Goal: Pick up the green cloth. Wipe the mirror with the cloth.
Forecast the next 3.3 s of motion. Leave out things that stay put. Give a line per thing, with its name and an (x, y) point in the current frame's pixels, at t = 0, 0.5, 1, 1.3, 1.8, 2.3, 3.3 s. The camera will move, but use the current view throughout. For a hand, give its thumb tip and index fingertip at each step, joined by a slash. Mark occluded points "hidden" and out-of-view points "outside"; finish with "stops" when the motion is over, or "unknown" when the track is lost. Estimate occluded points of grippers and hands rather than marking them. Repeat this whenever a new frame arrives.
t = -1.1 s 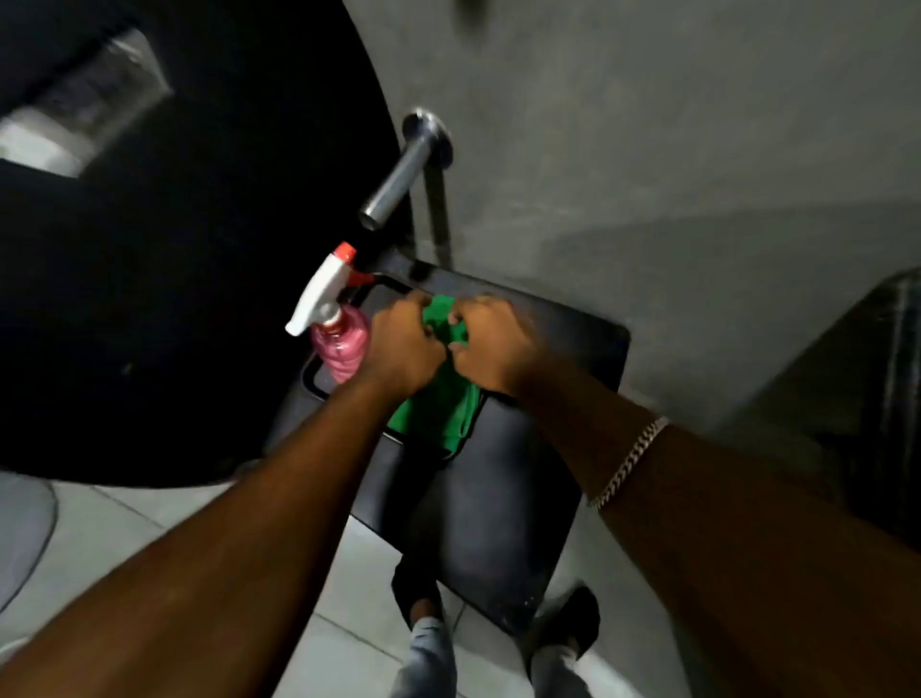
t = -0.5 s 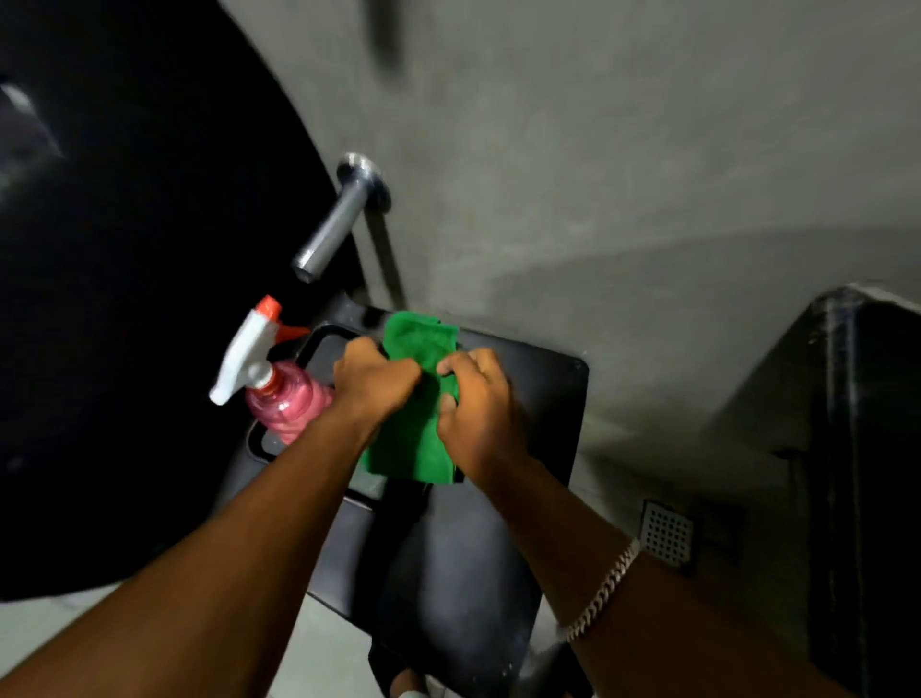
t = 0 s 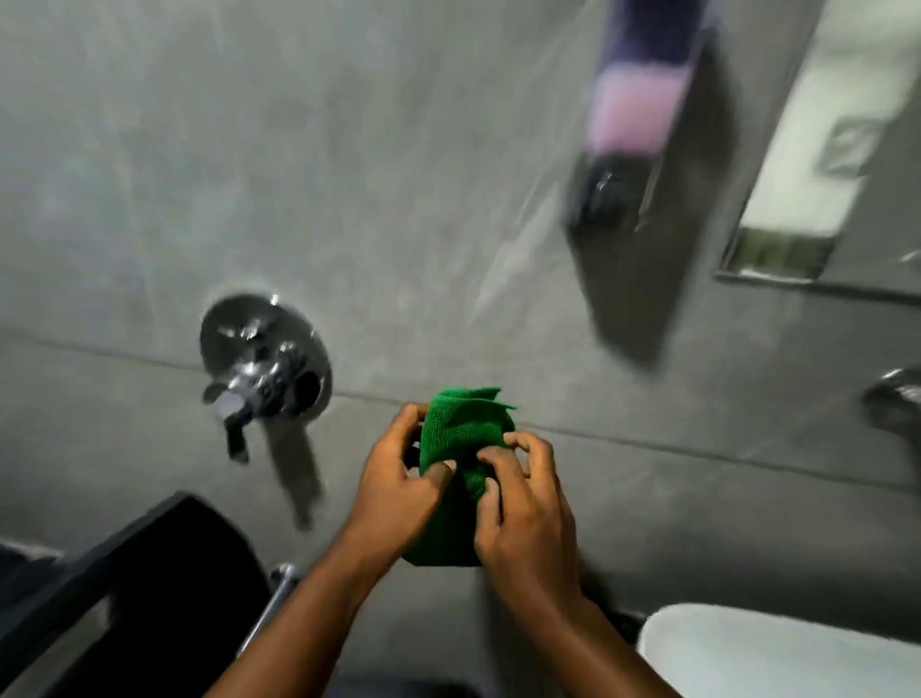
green cloth: (460, 472) outside outside outside outside outside outside
left hand: (451, 463)/(462, 419) outside outside outside outside outside outside
right hand: (494, 485)/(484, 446) outside outside outside outside outside outside

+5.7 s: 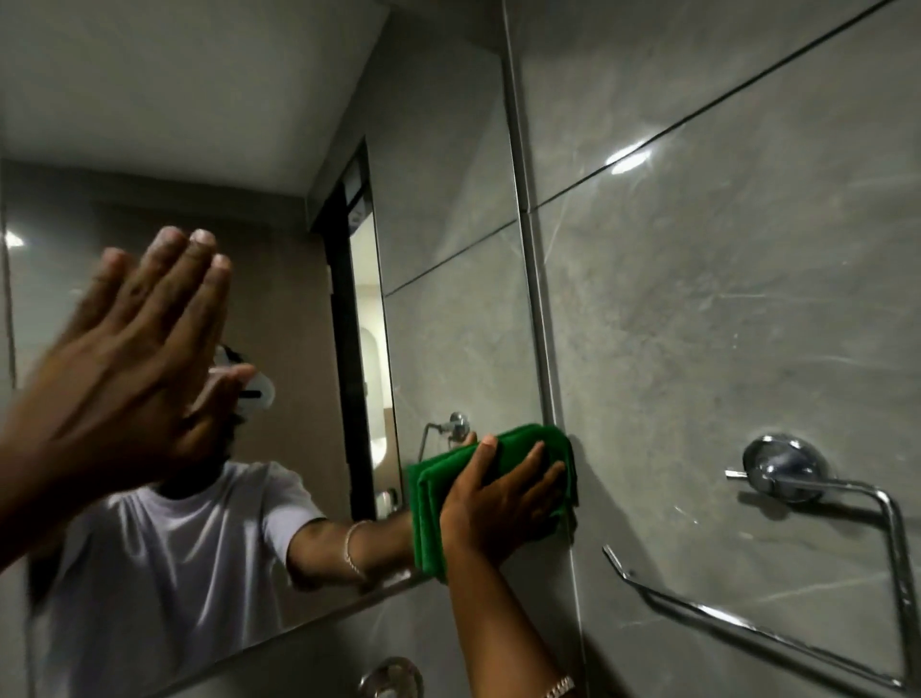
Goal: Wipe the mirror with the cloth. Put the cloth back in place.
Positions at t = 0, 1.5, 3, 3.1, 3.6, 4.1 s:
green cloth: (486, 496) (344, 66) outside outside hidden hidden
left hand: (238, 368)/(207, 250) outside outside unknown
right hand: (487, 441)/(538, 446) (262, 0)/outside outside unknown

